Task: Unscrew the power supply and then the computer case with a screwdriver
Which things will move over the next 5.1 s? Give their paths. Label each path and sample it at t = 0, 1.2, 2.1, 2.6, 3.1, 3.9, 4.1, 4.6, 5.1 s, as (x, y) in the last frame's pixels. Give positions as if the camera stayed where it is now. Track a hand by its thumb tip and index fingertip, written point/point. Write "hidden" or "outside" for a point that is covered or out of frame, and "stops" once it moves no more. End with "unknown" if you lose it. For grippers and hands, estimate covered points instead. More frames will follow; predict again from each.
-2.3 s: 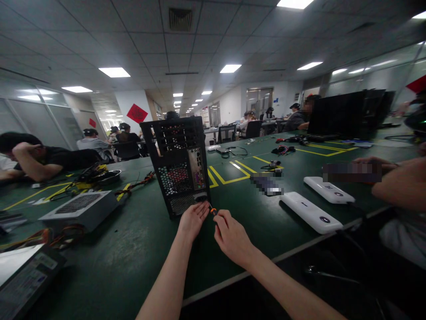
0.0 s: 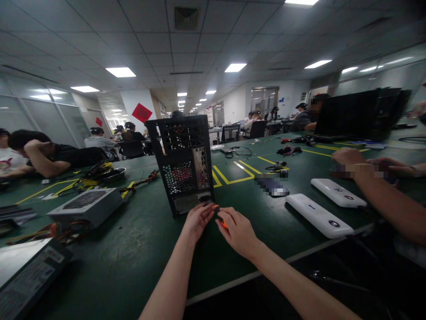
left hand: (209, 207)/(207, 203) (204, 206)/(205, 204) (203, 206)/(204, 203) (204, 205)/(205, 202) (204, 204)/(205, 198) stops

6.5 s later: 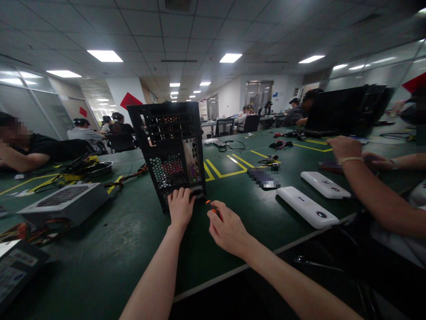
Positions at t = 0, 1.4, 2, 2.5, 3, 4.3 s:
right hand: (213, 220)/(208, 213) (213, 218)/(207, 212) (212, 223)/(206, 217) (215, 214)/(214, 208) stops

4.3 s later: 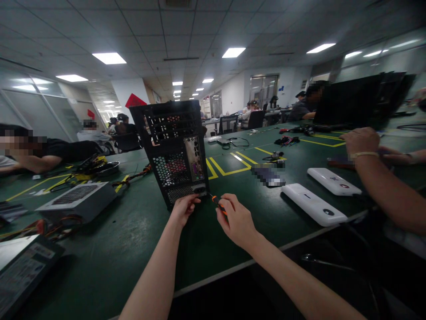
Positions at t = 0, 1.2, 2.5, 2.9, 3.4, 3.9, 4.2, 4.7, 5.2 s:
right hand: (220, 210)/(219, 206) (217, 210)/(220, 205) (219, 212)/(215, 202) (217, 213)/(213, 207) (216, 213)/(212, 208) (221, 210)/(222, 206) (220, 213)/(218, 208) (221, 217)/(215, 207) (216, 218)/(211, 212)

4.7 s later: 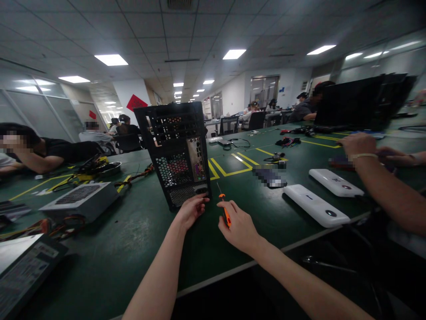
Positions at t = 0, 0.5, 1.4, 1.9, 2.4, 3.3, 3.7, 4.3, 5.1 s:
orange and black screwdriver: (223, 199) (216, 207) (216, 206) (216, 206) (217, 204) (217, 204) (220, 205) (215, 210) (215, 200)
right hand: (223, 217)/(218, 207) (219, 218)/(214, 212) (219, 218)/(214, 212) (219, 219)/(214, 213) (221, 214)/(215, 208) (222, 215)/(220, 210) (223, 210)/(223, 209) (215, 205)/(209, 209) (218, 215)/(215, 208)

